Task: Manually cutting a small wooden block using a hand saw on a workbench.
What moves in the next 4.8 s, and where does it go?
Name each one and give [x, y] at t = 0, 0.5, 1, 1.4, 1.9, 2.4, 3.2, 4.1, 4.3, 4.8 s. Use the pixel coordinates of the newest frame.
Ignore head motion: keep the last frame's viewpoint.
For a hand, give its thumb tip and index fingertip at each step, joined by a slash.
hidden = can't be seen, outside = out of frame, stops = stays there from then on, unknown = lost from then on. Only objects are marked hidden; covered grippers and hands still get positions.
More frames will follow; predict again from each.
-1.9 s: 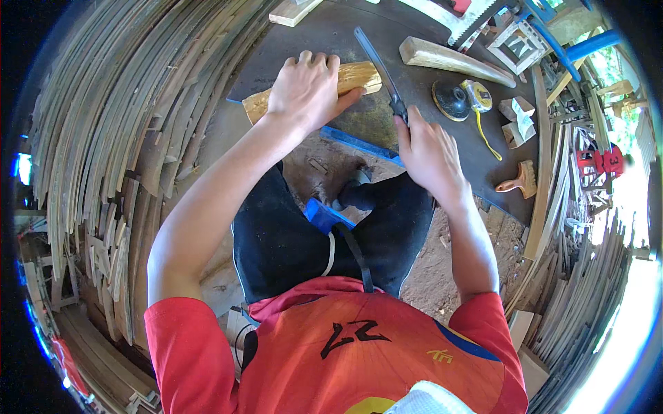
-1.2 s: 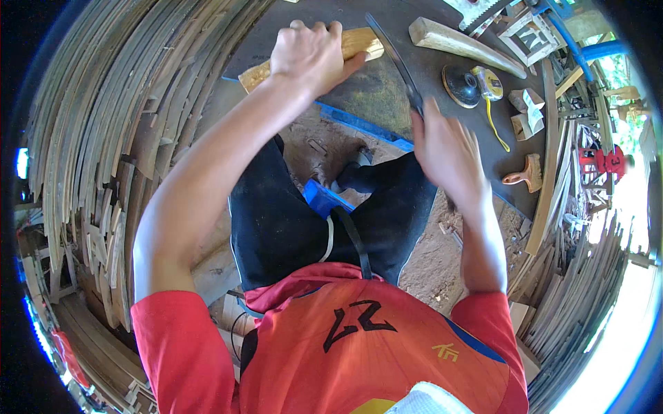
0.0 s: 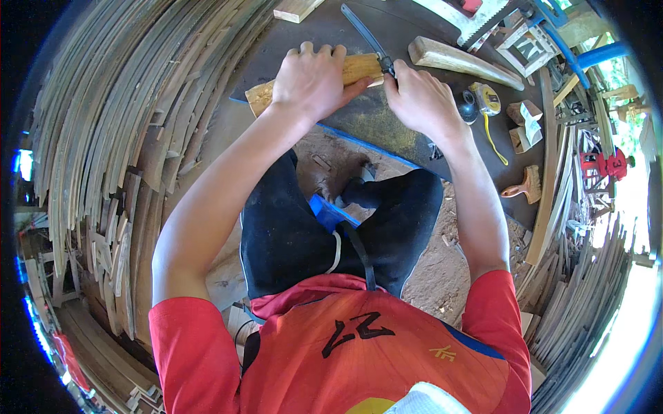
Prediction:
black-handled hand saw: [386, 64] [387, 73] [427, 130] [386, 71] [386, 72] [423, 116] [390, 76] [395, 79] [387, 71] [391, 80]
right hand: [391, 76]/[401, 82] [393, 91]/[404, 96] [431, 148]/[439, 152] [388, 84]/[402, 90] [392, 91]/[404, 99] [429, 134]/[438, 142] [392, 88]/[404, 98] [398, 90]/[409, 101] [390, 82]/[402, 91] [394, 99]/[405, 106]

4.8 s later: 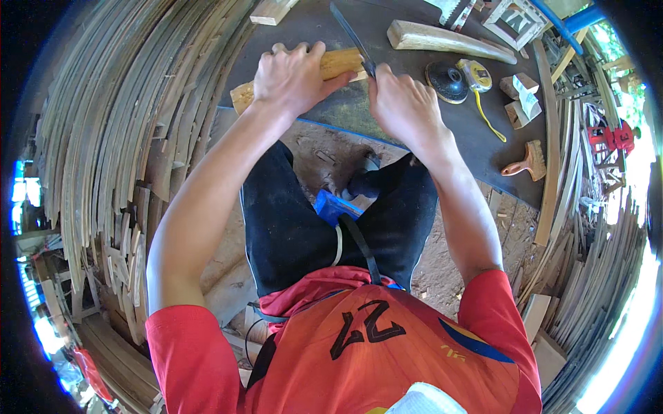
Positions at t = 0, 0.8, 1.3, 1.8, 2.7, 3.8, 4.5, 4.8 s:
yellowish wooden block: [297, 79] [297, 77] [309, 82] [307, 79] [310, 87] [312, 80] [319, 85] [325, 84]
black-handled hand saw: [370, 68] [369, 60] [384, 82] [440, 145] [381, 73] [394, 88] stops
left hand: [352, 77]/[310, 60] [349, 73]/[307, 58] [361, 79]/[321, 58] [358, 79]/[314, 60] [363, 80]/[321, 65] [363, 80]/[325, 57] [368, 85]/[334, 62] [373, 86]/[339, 65]
right hand: [375, 87]/[388, 93] [372, 71]/[386, 82] [389, 96]/[402, 105] [440, 159]/[452, 166] [383, 83]/[396, 92] [397, 103]/[410, 111] [397, 103]/[415, 108] [399, 102]/[415, 111]

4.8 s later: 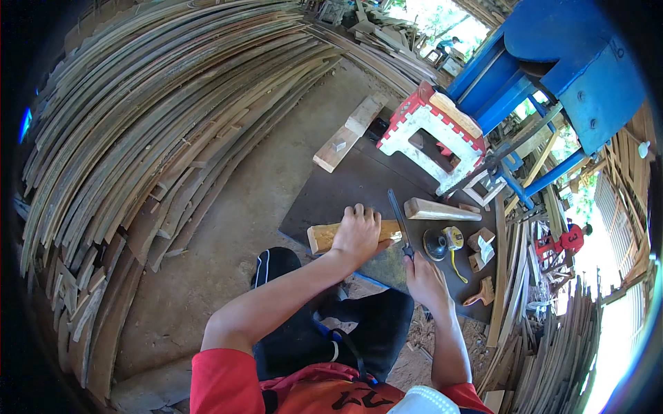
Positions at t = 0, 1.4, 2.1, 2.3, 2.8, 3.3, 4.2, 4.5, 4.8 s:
yellowish wooden block: [354, 235] [348, 214] [346, 214] stops
black-handled hand saw: [407, 248] [399, 217] [397, 215] [395, 222] [391, 220] [397, 231] [400, 217] [401, 226] [398, 229]
left hand: [389, 244]/[368, 222] [383, 223]/[363, 200] [383, 223]/[361, 201] [382, 225]/[359, 204] [382, 223]/[359, 202] [382, 222]/[357, 205] [383, 220]/[359, 198] stops
right hand: [407, 260]/[414, 266] [398, 224]/[403, 233] [400, 224]/[403, 231] [397, 229]/[402, 237] [393, 230]/[398, 237] [399, 244]/[405, 250] [399, 227]/[405, 233] [400, 235]/[407, 243] [399, 242]/[406, 246]

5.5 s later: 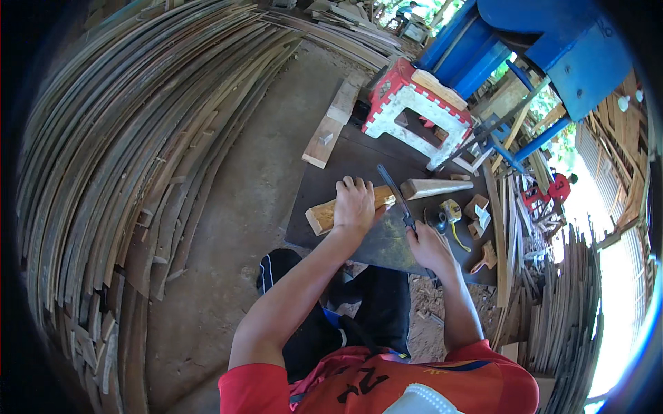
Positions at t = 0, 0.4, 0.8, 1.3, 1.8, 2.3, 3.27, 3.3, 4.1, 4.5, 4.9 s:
black-handled hand saw: [409, 220] [400, 223] [398, 215] [410, 246] [409, 247] [414, 244] [409, 235] [410, 235] [401, 231] [396, 216] [396, 212]
left hand: [383, 210]/[361, 193] [386, 218]/[365, 195] [384, 216]/[364, 194] [383, 215]/[361, 194] [382, 214]/[358, 191] [387, 224]/[361, 198] [381, 219]/[356, 193] stops
right hand: [408, 230]/[415, 237] [401, 235]/[407, 242] [401, 232]/[406, 236] [411, 259]/[416, 261] [410, 256]/[414, 255] [411, 258]/[421, 257] [408, 252]/[416, 253] [409, 251]/[416, 251] [404, 250]/[412, 250] [399, 235]/[407, 235] [396, 231]/[405, 231]

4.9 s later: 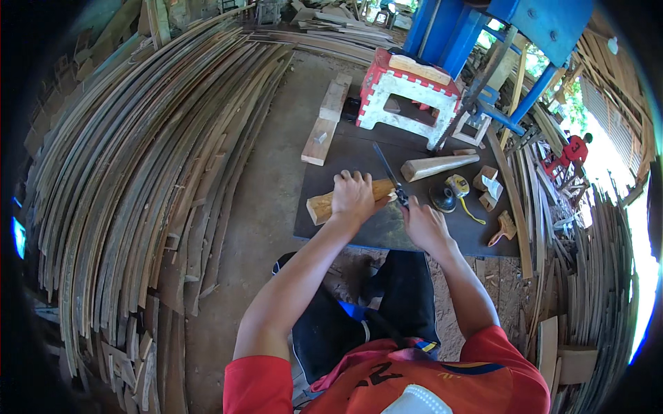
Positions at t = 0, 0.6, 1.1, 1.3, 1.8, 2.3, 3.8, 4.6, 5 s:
yellowish wooden block: [350, 200] [354, 200] [350, 194] [354, 196] [340, 199] [339, 191] stops
black-handled hand saw: [401, 194] [423, 225] [421, 222] [420, 226] [413, 209] [406, 217] [405, 211] [406, 209] [401, 198]
left hand: [388, 199]/[361, 182] [391, 202]/[364, 181] [390, 201]/[360, 176] [390, 200]/[358, 182] [377, 198]/[361, 179] [370, 188]/[359, 175] [381, 199]/[355, 175] stops
right hand: [403, 212]/[413, 210] [426, 245]/[436, 238] [429, 242]/[434, 237] [426, 244]/[431, 240] [414, 226]/[421, 223] [410, 234]/[416, 231] [410, 228]/[419, 225] [408, 226]/[417, 225] [404, 218]/[414, 214]

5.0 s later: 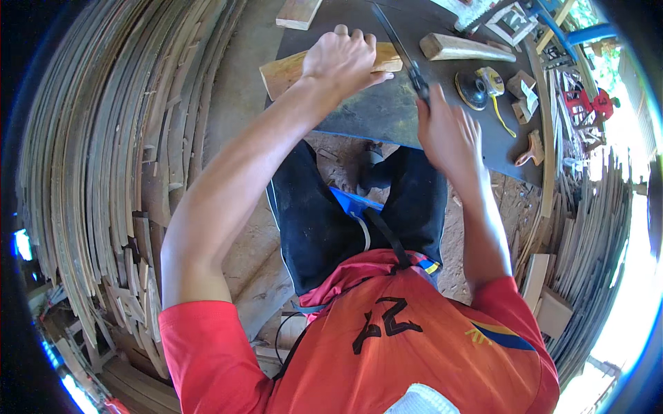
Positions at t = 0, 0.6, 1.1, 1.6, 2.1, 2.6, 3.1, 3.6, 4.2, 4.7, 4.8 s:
yellowish wooden block: [331, 67] [330, 70] [327, 57] [326, 68] [331, 68] [321, 89] [329, 78] [329, 68] [333, 59] stops
black-handled hand saw: [417, 79] [429, 121] [454, 123] [440, 106] [490, 122] [502, 158] [502, 127] [500, 115] [503, 116] [493, 120] [486, 116]
left hand: [387, 75]/[356, 44] [386, 81]/[353, 49] [390, 68]/[344, 49] [389, 77]/[346, 45] [393, 75]/[352, 50] [389, 87]/[348, 62] [391, 85]/[354, 56] [394, 92]/[356, 52] [386, 34]/[359, 46] [379, 38]/[356, 43] [379, 39]/[355, 44]
right hand: [420, 107]/[434, 104] [428, 133]/[440, 133] [449, 150]/[461, 147] [435, 126]/[445, 124] [474, 136]/[484, 133] [477, 162]/[489, 151] [484, 134]/[487, 132] [484, 124]/[485, 121] [492, 126]/[489, 123] [498, 138]/[487, 139] [494, 136]/[486, 139]

